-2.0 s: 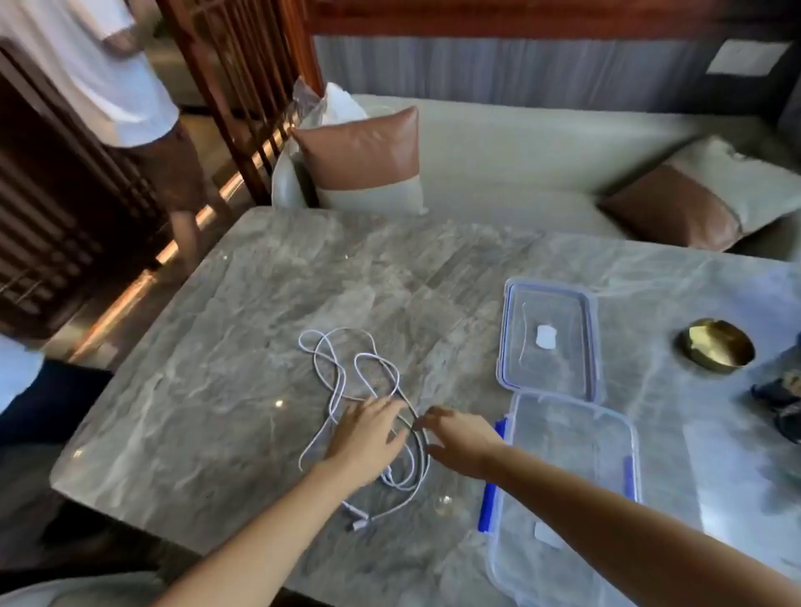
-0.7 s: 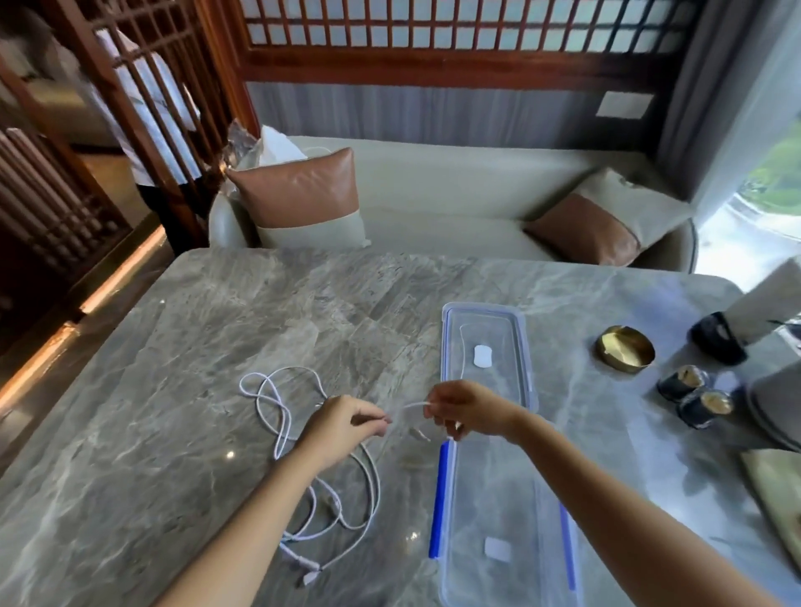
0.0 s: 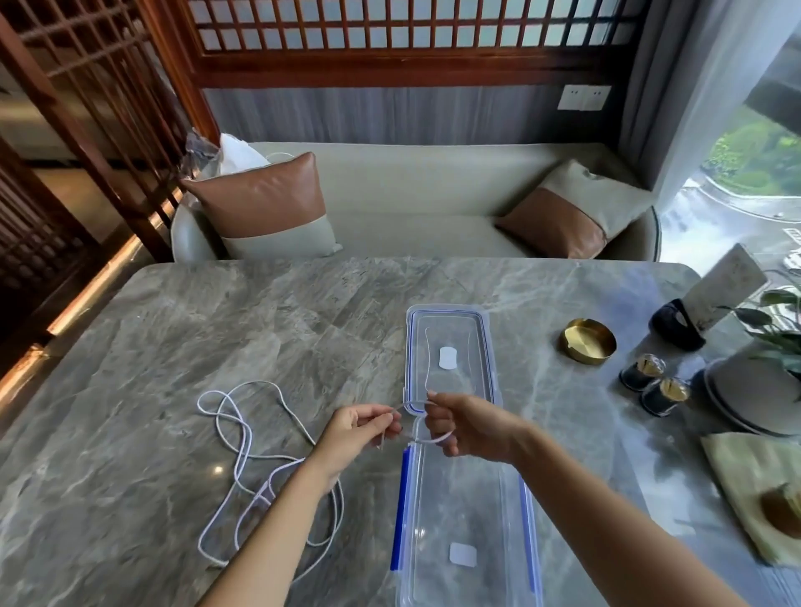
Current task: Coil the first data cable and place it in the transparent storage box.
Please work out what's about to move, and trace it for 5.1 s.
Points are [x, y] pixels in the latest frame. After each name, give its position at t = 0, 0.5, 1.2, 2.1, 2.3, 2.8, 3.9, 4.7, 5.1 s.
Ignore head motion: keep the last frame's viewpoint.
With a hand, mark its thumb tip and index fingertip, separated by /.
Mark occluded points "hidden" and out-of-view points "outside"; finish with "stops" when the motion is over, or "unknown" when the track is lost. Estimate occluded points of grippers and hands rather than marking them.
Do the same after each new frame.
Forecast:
white USB cable: [407, 429] [416, 408] [403, 381] [397, 385] [396, 395] [402, 414] [385, 396] [374, 378] [370, 384]
left hand: [390, 418]/[399, 416] [408, 419]/[417, 406] [389, 383]/[395, 378] [375, 388]/[378, 373] [377, 398]/[383, 383] [391, 421]/[383, 409] [367, 389]/[378, 389] [367, 376]/[371, 375] [357, 378]/[362, 375]
right hand: [424, 392]/[446, 412] [436, 379]/[441, 401] [410, 400]/[385, 432] [407, 390]/[397, 369] [406, 406]/[400, 404] [417, 414]/[406, 407] [397, 396]/[392, 393] [378, 411]/[367, 427] [398, 384]/[393, 374]

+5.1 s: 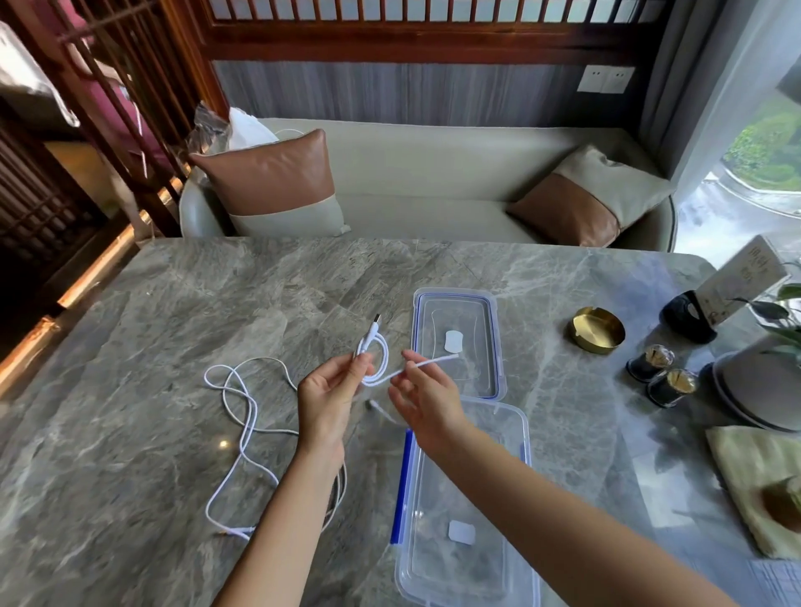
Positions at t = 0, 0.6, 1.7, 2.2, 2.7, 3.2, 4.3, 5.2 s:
white USB cable: [377, 362] [386, 381] [398, 385] [398, 380] [381, 362] [388, 368] [398, 435] [405, 410]
left hand: [364, 355]/[369, 353] [372, 373]/[378, 373] [377, 377]/[393, 382] [384, 381]/[392, 373] [368, 367]/[378, 363] [379, 374]/[387, 379] [385, 405]/[399, 392] [393, 413]/[404, 410]
right hand: [404, 364]/[400, 353] [393, 376]/[394, 391] [408, 372]/[411, 385] [408, 371]/[406, 382] [397, 383]/[375, 413] [408, 368]/[396, 345] [406, 414]/[401, 421] [413, 395]/[410, 403]

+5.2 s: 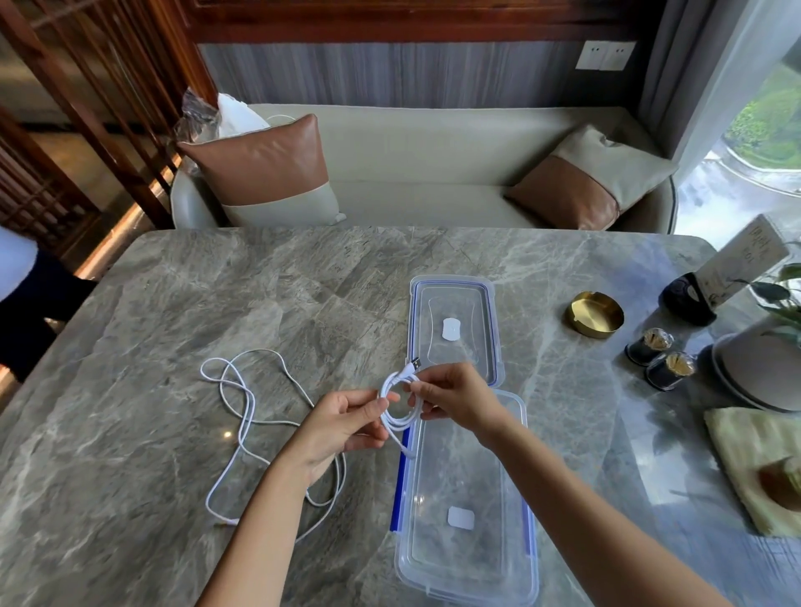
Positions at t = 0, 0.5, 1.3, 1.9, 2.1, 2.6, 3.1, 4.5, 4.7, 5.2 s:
white USB cable: [400, 400] [385, 383] [405, 388] [388, 376] [398, 378] [405, 371] [406, 368] [429, 371] [428, 380] [421, 391]
left hand: [388, 404]/[399, 400] [371, 389]/[381, 395] [397, 394]/[413, 392] [371, 382]/[385, 382] [383, 385]/[395, 383] [390, 376]/[404, 374] [394, 372]/[408, 375] [420, 381]/[434, 382] [415, 382]/[430, 385] [406, 396]/[416, 403]
right hand: [409, 385]/[406, 393] [418, 390]/[405, 412] [402, 394]/[405, 381] [432, 396]/[426, 385] [437, 373]/[434, 358] [437, 363]/[416, 353] [417, 369]/[423, 374] [433, 370]/[448, 358] [430, 374]/[415, 374] [453, 375]/[449, 371]

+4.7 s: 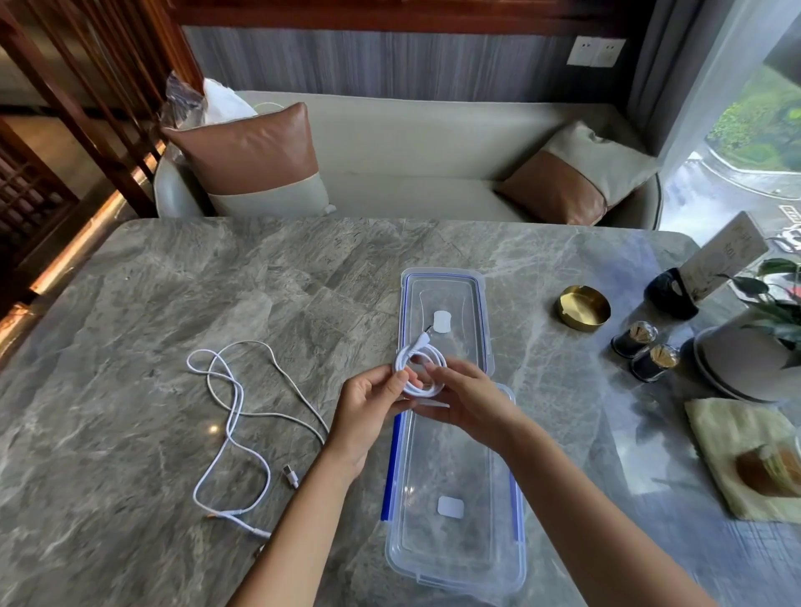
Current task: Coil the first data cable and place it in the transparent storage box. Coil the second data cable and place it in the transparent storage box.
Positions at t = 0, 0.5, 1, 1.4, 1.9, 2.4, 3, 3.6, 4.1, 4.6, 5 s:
white USB cable: [421, 370] [413, 382] [435, 412] [434, 416] [431, 415] [426, 417] [420, 420] stops
thin white USB cable: [307, 408] [307, 408] [307, 408] [307, 408] [307, 408] [307, 408] [292, 420] [292, 425] [290, 405] [309, 403] [306, 402]
left hand: [408, 372]/[422, 375] [398, 386]/[408, 393] [421, 407]/[419, 396] [399, 429]/[398, 420] [397, 433]/[397, 427] [371, 455]/[376, 444] [299, 527]/[295, 519] [288, 437]/[291, 419] [290, 395]/[299, 387] [310, 421]/[316, 412] [289, 393]/[297, 386]
right hand: [422, 365]/[407, 364] [445, 366]/[441, 362] [442, 413]/[447, 401] [444, 422]/[449, 413] [442, 413]/[451, 401] [392, 395]/[382, 388] [326, 516]/[325, 535] [311, 434]/[308, 441] [320, 400]/[310, 397] [327, 382]/[323, 378] [308, 402]/[304, 408]

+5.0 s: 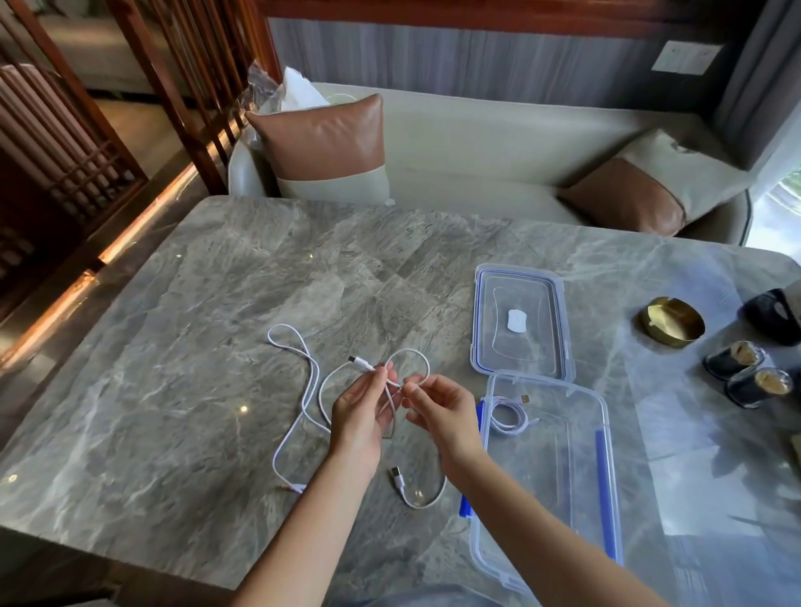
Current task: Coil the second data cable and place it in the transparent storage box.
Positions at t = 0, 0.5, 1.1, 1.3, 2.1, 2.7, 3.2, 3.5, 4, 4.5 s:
thin white USB cable: [403, 382] [391, 375] [391, 380] [388, 384] [387, 414] [383, 411] [376, 395] [358, 377] [381, 362] [374, 366]
left hand: [384, 371]/[393, 364] [370, 365]/[375, 365] [349, 378]/[352, 374] [351, 383]/[355, 382] [380, 406]/[373, 376] [370, 404]/[354, 421] [358, 387]/[370, 401] [333, 372]/[350, 387] [362, 358]/[382, 365] [357, 367]/[376, 376]
right hand: [404, 382]/[403, 387] [409, 390]/[397, 409] [400, 378]/[388, 377] [398, 377]/[388, 367] [402, 412]/[387, 416] [413, 397]/[390, 401] [398, 391]/[386, 381] [389, 388]/[381, 432] [370, 405]/[358, 443] [403, 385]/[394, 375]

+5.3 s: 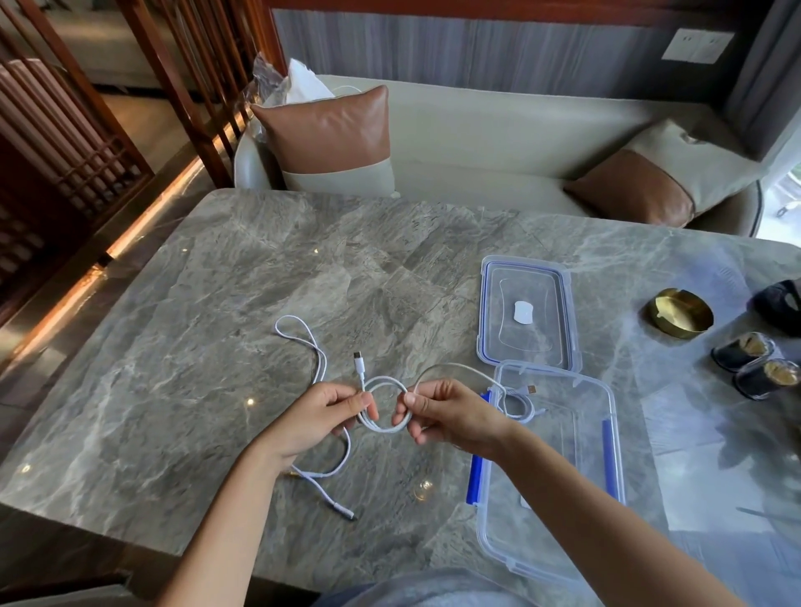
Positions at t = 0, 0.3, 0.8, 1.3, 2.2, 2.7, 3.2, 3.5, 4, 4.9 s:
thin white USB cable: [386, 403] [384, 415] [395, 413] [405, 368] [403, 371] [406, 367] [398, 352] [390, 334] [399, 345] [397, 353]
left hand: [374, 393]/[377, 420] [371, 363]/[379, 353] [375, 390]/[390, 389] [366, 388]/[374, 403] [387, 381]/[409, 370] [396, 378]/[403, 372] [386, 360]/[393, 356] [385, 346]/[386, 339] [398, 360]/[400, 355] [385, 360]/[392, 355]
right hand: [399, 393]/[392, 410] [397, 399]/[392, 415] [405, 403]/[399, 416] [420, 356]/[418, 373] [417, 364]/[410, 378] [420, 362]/[414, 368] [418, 364]/[420, 350] [390, 388]/[382, 406] [412, 367]/[393, 373] [431, 359]/[417, 339]

